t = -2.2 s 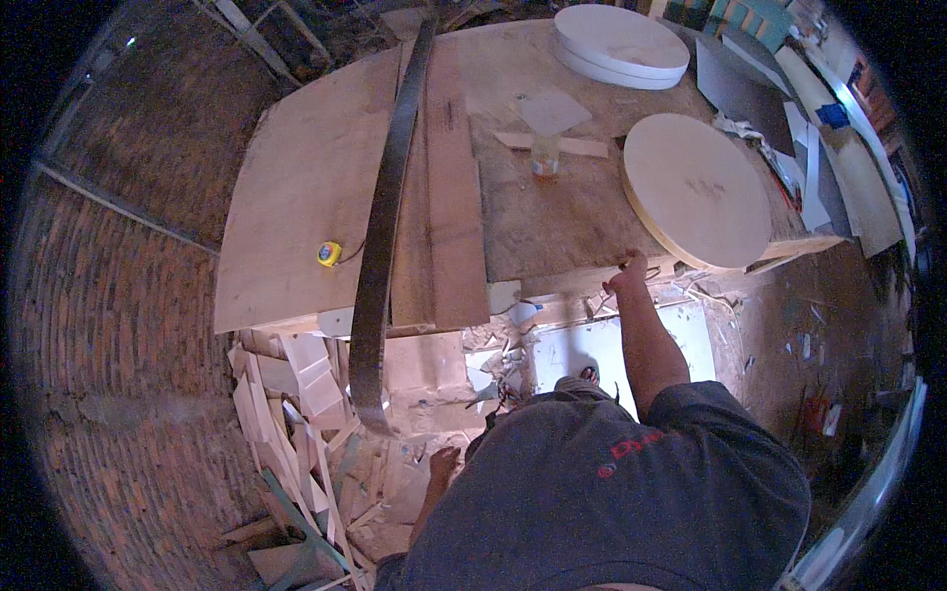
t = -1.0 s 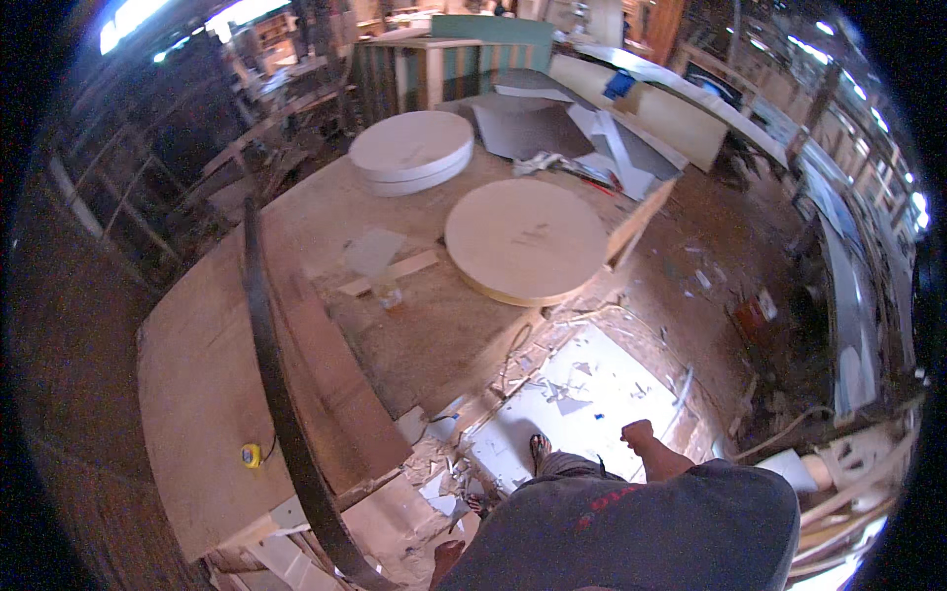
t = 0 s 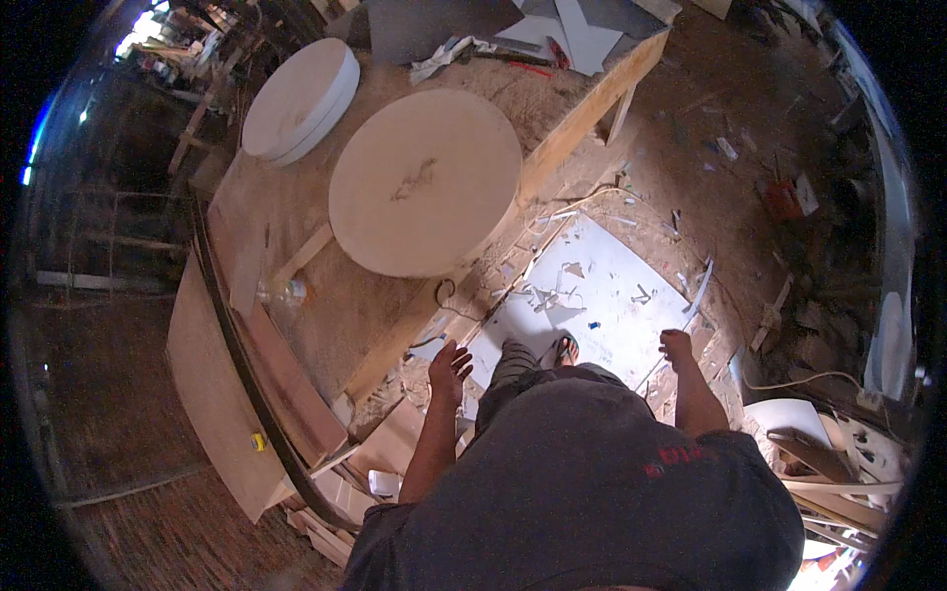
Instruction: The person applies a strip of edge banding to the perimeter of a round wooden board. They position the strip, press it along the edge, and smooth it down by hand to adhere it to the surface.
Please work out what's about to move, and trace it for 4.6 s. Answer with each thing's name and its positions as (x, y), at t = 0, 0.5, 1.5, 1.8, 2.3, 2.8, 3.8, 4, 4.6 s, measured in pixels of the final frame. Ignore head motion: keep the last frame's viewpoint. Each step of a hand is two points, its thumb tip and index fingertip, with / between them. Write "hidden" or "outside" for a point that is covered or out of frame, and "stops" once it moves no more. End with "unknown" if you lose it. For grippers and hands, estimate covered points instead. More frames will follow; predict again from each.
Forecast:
clear plastic glue bottle with spreader card: (280, 291) (280, 291) (280, 291) (280, 291) (280, 291) (280, 291) (280, 291) (280, 291) (288, 274)
left hand: (449, 342)/(455, 343) (450, 286)/(466, 286) (445, 289)/(451, 292) (446, 289)/(453, 293) (457, 286)/(466, 288) (483, 286)/(492, 282) (566, 455)/(572, 458) (578, 443)/(583, 446) (523, 458)/(528, 455)
right hand: (659, 334)/(657, 332) (658, 278)/(660, 268) (500, 131)/(503, 114) (502, 134)/(502, 119) (498, 130)/(501, 114) (500, 124)/(505, 112) (386, 233)/(372, 206) (347, 265)/(330, 239) (297, 265)/(282, 241)

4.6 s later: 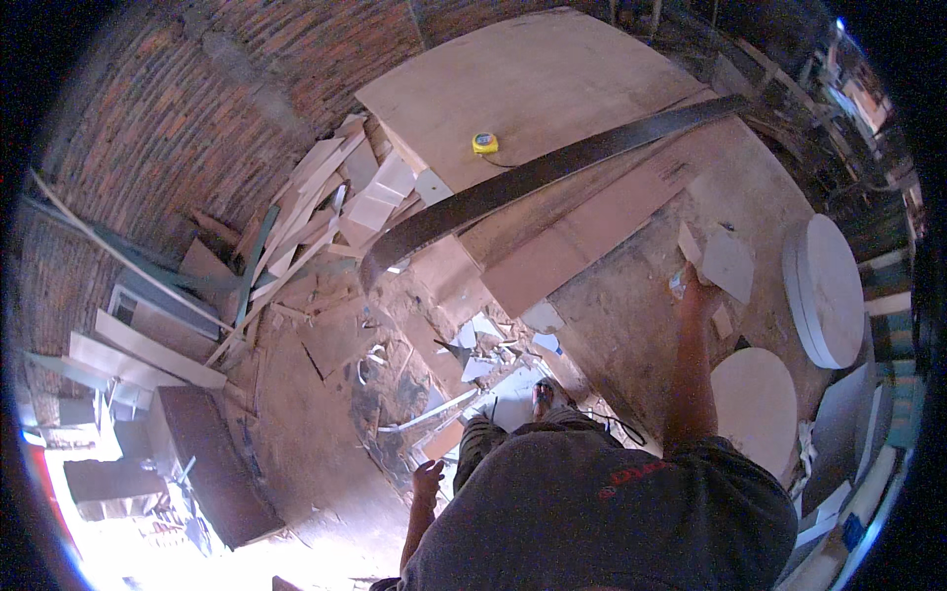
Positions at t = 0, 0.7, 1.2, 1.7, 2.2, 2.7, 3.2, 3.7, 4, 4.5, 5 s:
clear plastic glue bottle with spreader card: (690, 273) (710, 477) outside (803, 500) (802, 464) stops
long dark edge banding strip: (525, 177) (525, 177) (525, 177) (525, 177) (525, 177) (525, 177) (568, 175) (551, 166) (538, 172) (515, 187) (523, 202)
long thin plywood strip: hidden hidden hidden hidden hidden hidden (520, 214) (520, 214) (520, 214) (520, 214) (534, 228)
left hand: (435, 463)/(433, 459) (415, 382)/(413, 383) (471, 391)/(466, 393) (497, 442)/(491, 444) (493, 471)/(488, 465) (487, 427)/(477, 420) (442, 270)/(420, 217) (412, 258)/(405, 218) (397, 251)/(390, 211) (411, 253)/(389, 210) (439, 263)/(406, 224)
right hand: (684, 265)/(715, 262) (711, 467)/(730, 481) (730, 584)/outside (795, 481)/(800, 494) (791, 450)/(801, 465) (766, 495)/(773, 507) (709, 534)/(720, 548) (737, 470)/(754, 476) (737, 354)/(755, 349) (495, 243)/(490, 238) (470, 244)/(464, 244)

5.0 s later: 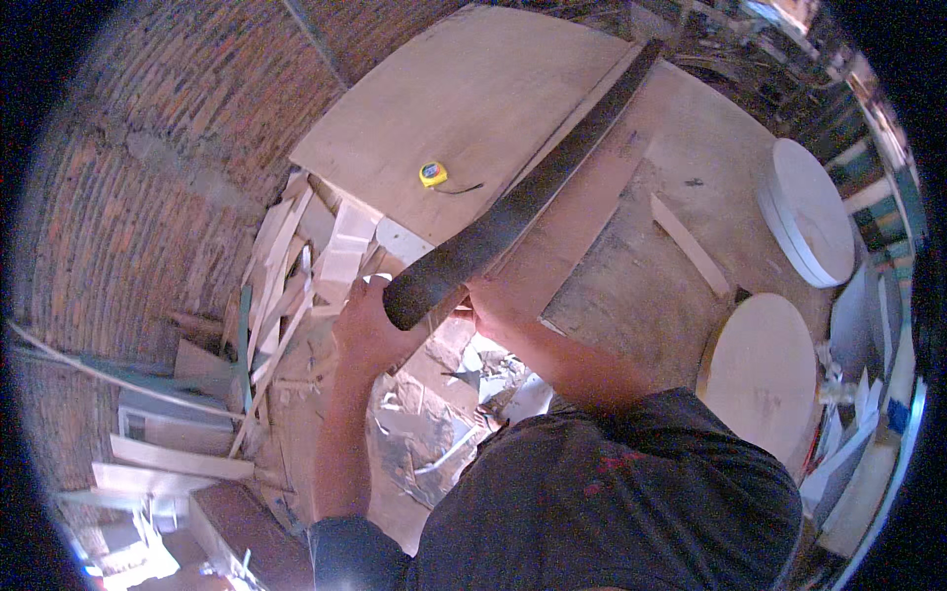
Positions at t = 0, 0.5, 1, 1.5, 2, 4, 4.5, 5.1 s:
long dark edge banding strip: (500, 226) (447, 174) (388, 119) (369, 59) (320, 88) (350, 69) outside (673, 297)
long thin plywood strip: (518, 248) (504, 237) (506, 187) (535, 180) (569, 176) stops
left hand: (432, 318)/(386, 285) (355, 276)/(321, 229) (309, 205)/(282, 156) (327, 118)/(299, 66) (257, 177)/(233, 102) (157, 370)/(128, 328) (150, 340)/(154, 352) (196, 376)/(200, 352)
right hand: (456, 277)/(450, 279) (446, 290)/(447, 291) (443, 262)/(447, 261) (456, 314)/(454, 314) (510, 242)/(508, 256) unknown

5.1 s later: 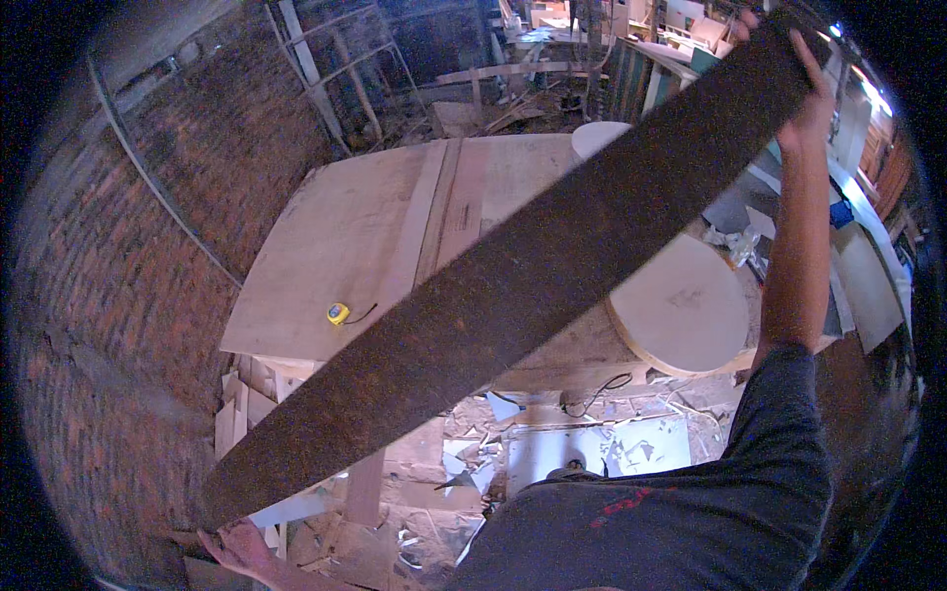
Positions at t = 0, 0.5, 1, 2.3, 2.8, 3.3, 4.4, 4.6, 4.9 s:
long dark edge banding strip: (525, 278) (610, 336) (500, 298) (545, 352) (577, 346) (642, 349) (653, 396) (642, 401) (621, 403)
left hand: (205, 530)/(202, 506) (229, 455)/(222, 440) (293, 280)/(266, 264) (326, 279)/(332, 283) (427, 287)/(417, 268) (593, 363)/(617, 326) (529, 388)/(556, 359) (512, 392)/(543, 365) (495, 401)/(528, 367)
right hand: (797, 40)/(769, 22) (843, 192)/(826, 174) (853, 291)/(847, 272) (734, 333)/(729, 325) (664, 341)/(693, 344) (692, 368)/(700, 350) (804, 441)/(795, 412) (800, 439)/(791, 411) (785, 425)/(776, 410)

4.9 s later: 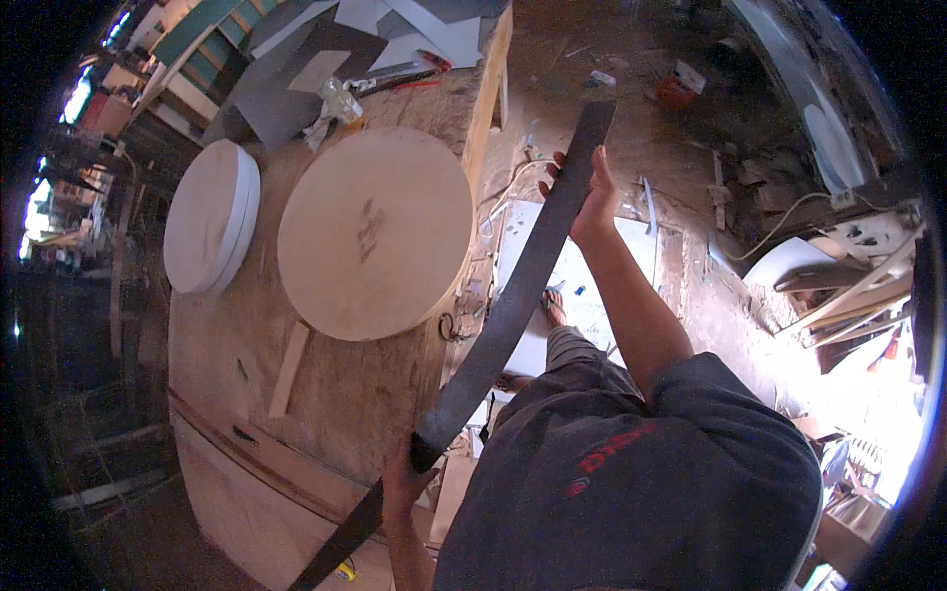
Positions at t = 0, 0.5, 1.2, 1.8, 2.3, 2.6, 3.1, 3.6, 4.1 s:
long dark edge banding strip: (473, 378) (503, 360) (510, 312) (504, 333) (505, 341) (504, 338) (504, 337) (511, 351) (522, 275)
left hand: (439, 475)/(407, 432) (471, 369)/(438, 362) (473, 248)/(438, 221) (465, 265)/(444, 228) (466, 270)/(446, 227) (467, 269)/(446, 229) (468, 267)/(447, 226) (530, 267)/(492, 236) (525, 298)/(517, 241)
right hand: (601, 148)/(571, 148) (526, 198)/(525, 199) (527, 196)/(528, 197) (528, 191)/(529, 195) (525, 197)/(526, 199) (524, 197)/(525, 200) (525, 197)/(525, 200) (516, 220)/(519, 211) (520, 200)/(524, 183)

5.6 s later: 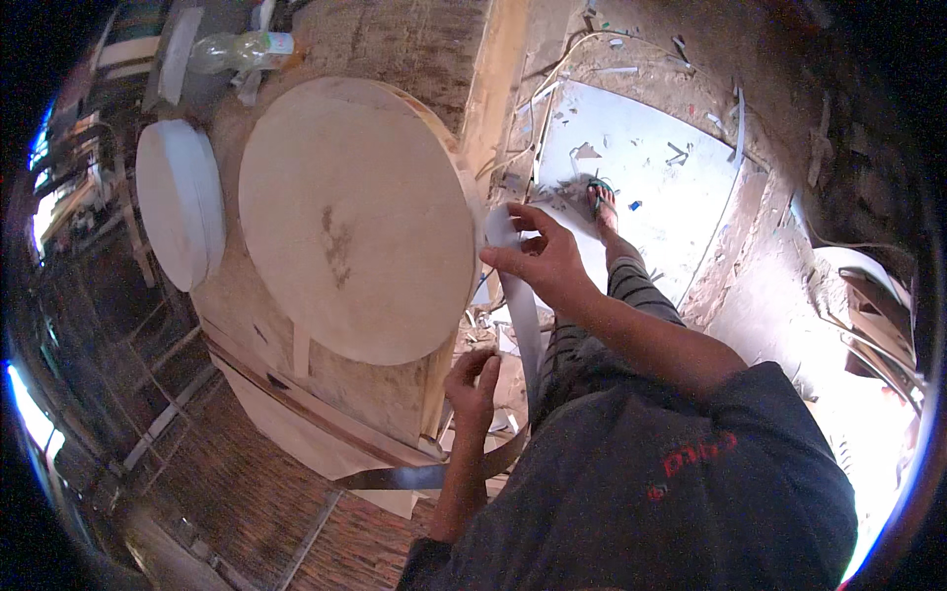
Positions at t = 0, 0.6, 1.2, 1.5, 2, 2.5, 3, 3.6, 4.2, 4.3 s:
long dark edge banding strip: (530, 392) (525, 358) (535, 341) (537, 340) (543, 336) (547, 331) stops
left hand: (502, 365)/(487, 348) (425, 225)/(370, 177) (440, 213)/(372, 154) (440, 211)/(374, 154) (437, 213)/(374, 155) (442, 216)/(376, 152) (441, 213)/(370, 157) unknown
right hand: (487, 256)/(508, 211) (464, 259)/(487, 209) (462, 263)/(484, 215) (461, 261)/(483, 212) (463, 255)/(478, 215) (462, 259)/(476, 215) (460, 264)/(476, 211) stops

